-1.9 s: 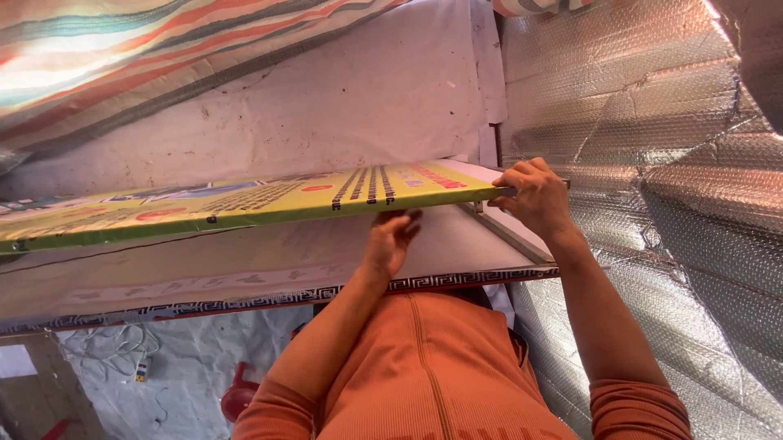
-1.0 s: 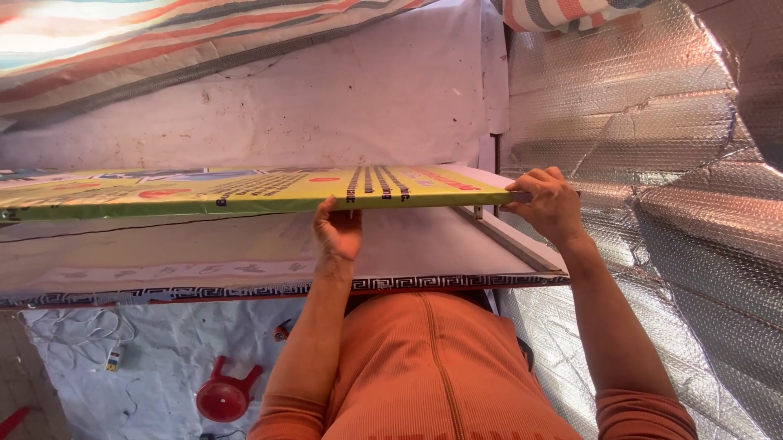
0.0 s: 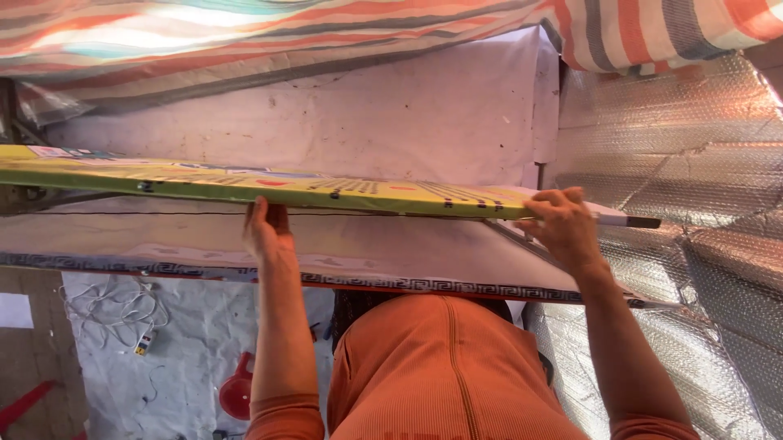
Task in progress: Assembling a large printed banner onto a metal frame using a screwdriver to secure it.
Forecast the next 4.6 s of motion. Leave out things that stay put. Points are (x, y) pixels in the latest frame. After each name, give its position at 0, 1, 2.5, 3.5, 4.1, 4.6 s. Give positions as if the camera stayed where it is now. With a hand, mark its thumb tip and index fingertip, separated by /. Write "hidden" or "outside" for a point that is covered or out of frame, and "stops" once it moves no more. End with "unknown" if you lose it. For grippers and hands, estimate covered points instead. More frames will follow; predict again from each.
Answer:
left hand: (257, 198)/(256, 199) (335, 202)/(326, 193) (253, 199)/(244, 184) (254, 195)/(244, 166) (231, 189)/(241, 196) (186, 198)/(189, 192)
right hand: (517, 226)/(524, 207) (345, 207)/(349, 194) (280, 201)/(284, 190) (259, 195)/(239, 184) (254, 202)/(239, 193) (254, 201)/(256, 186)

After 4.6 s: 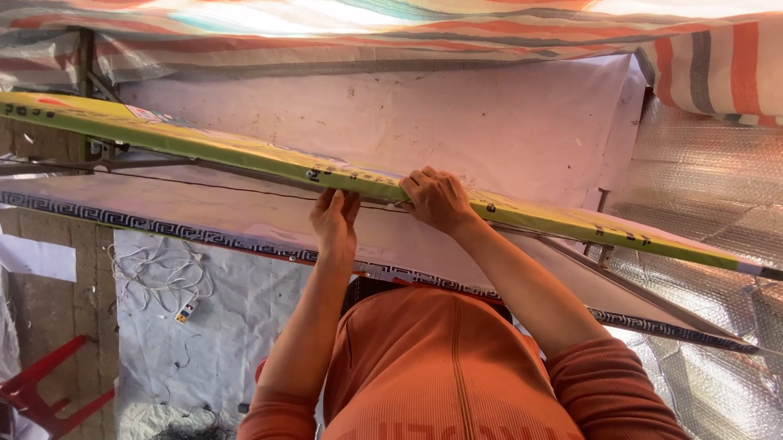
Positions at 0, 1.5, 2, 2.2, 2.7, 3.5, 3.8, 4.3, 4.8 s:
left hand: (338, 192)/(336, 186) (274, 164)/(281, 156) (255, 161)/(253, 156) (216, 142)/(232, 139) (266, 161)/(282, 164) (339, 179)/(342, 172) (348, 184)/(347, 168) (345, 186)/(342, 172) (298, 171)/(297, 167)

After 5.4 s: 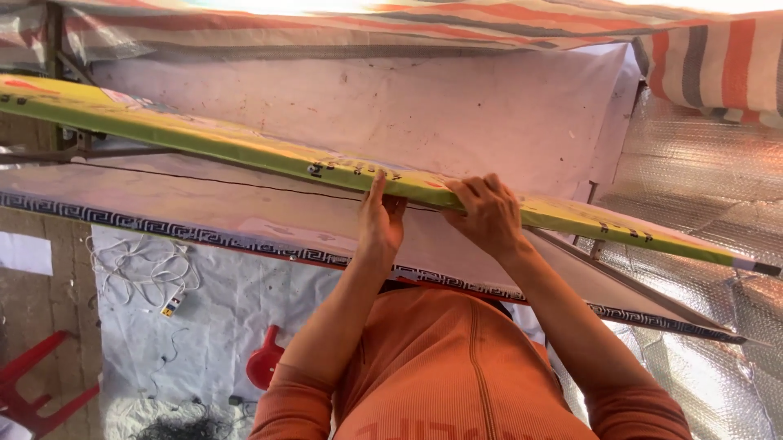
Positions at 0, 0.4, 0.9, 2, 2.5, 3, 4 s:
left hand: (377, 174)/(377, 180) (384, 183)/(380, 183) (377, 177)/(378, 178) (342, 196)/(342, 180) (311, 322)/(306, 319) (193, 357)/(187, 355) (200, 393)/(188, 395)
right hand: (446, 208)/(451, 185) (500, 227)/(504, 200) (483, 216)/(494, 201) (580, 284)/(569, 276) (592, 347)/(580, 335) (448, 388)/(444, 375) outside

